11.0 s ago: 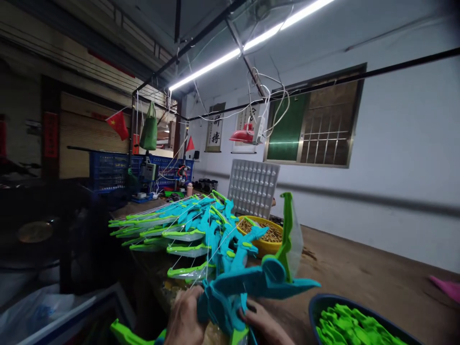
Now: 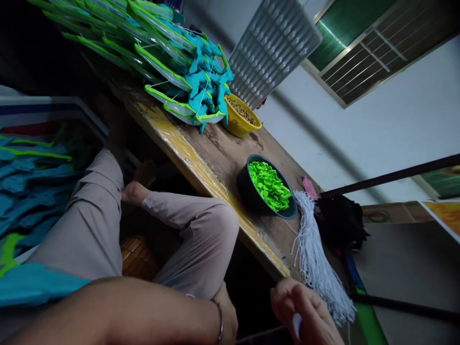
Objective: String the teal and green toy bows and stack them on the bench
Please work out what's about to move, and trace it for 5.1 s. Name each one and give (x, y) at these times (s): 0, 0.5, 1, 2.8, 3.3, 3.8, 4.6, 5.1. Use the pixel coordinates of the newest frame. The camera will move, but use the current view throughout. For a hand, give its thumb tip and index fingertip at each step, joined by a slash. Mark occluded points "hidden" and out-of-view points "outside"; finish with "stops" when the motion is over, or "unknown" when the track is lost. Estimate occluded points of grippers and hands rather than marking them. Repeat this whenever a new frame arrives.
teal and green toy bow: (50, 287) (72, 280) (66, 282) (34, 285) (117, 269) outside outside outside
white bow string: (296, 326) (275, 287) (249, 240) (197, 231) (84, 256) outside hidden hidden
left hand: (271, 344)/(266, 336) (235, 246)/(244, 252) (234, 221)/(231, 245) (172, 203)/(173, 211) outside outside unknown

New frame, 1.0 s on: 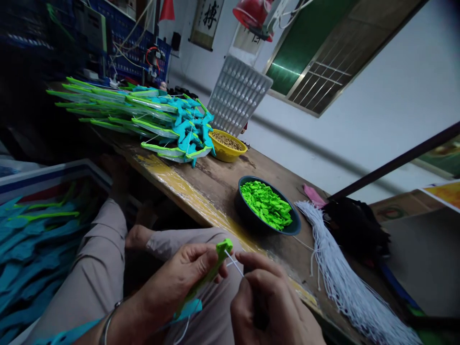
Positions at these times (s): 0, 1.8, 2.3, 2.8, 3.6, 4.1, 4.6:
teal and green toy bow: (79, 334) outside (122, 327) outside outside outside outside
white bow string: (236, 265) (195, 266) (89, 317) outside outside hidden hidden
left hand: (222, 250)/(227, 275) (170, 242)/(172, 249) outside outside outside outside outside

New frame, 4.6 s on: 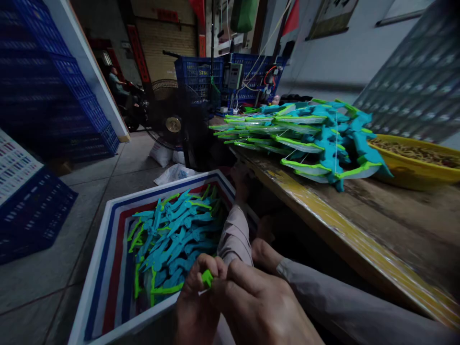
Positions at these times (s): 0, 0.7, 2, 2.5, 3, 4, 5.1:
teal and green toy bow: (208, 281) (232, 319) outside outside outside outside outside
white bow string: hidden hidden hidden hidden hidden outside (247, 329)
left hand: (208, 272)/(211, 280) (224, 258)/(225, 256) (240, 268)/(235, 272) unknown
right hand: (215, 286)/(223, 313) (235, 272)/(230, 284) (309, 284)/(310, 294) unknown

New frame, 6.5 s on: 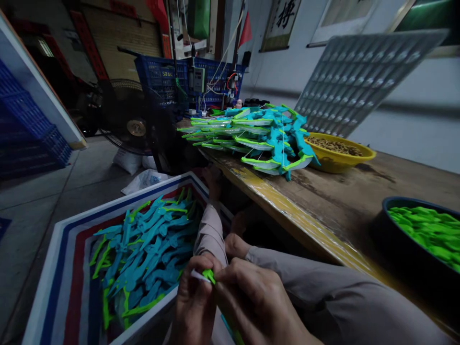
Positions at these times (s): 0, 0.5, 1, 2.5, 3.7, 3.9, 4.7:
teal and green toy bow: (226, 321) (232, 318) (224, 292) (233, 307) (232, 316) (233, 317) (234, 320)
white bow string: (200, 277) (216, 264) (221, 242) hidden (237, 274) (240, 279) (237, 288)
left hand: (205, 279)/(208, 271) (223, 268)/(225, 269) (216, 255)/(220, 259) (228, 261)/(230, 267) (232, 264)/(228, 281) stops
right hand: (221, 288)/(218, 301) (223, 265)/(219, 274) (223, 205)/(228, 220) (243, 270)/(238, 287) (250, 268)/(246, 281) (251, 272)/(246, 274) (246, 279)/(248, 290)

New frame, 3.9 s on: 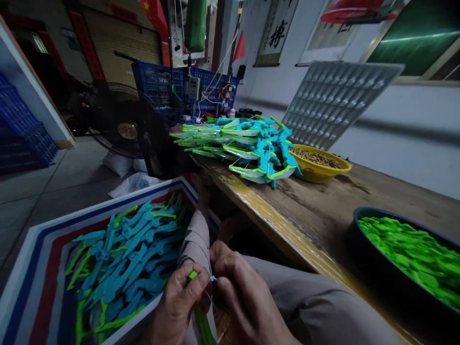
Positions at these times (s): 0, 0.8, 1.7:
teal and green toy bow: (204, 326) (205, 329) (205, 316)
white bow string: (212, 287) (209, 297) (224, 295)
left hand: (206, 272)/(204, 292) (205, 274)/(204, 290) (214, 277)/(212, 292)
right hand: (224, 280)/(218, 282) (219, 287)/(219, 299) (244, 294)/(245, 297)

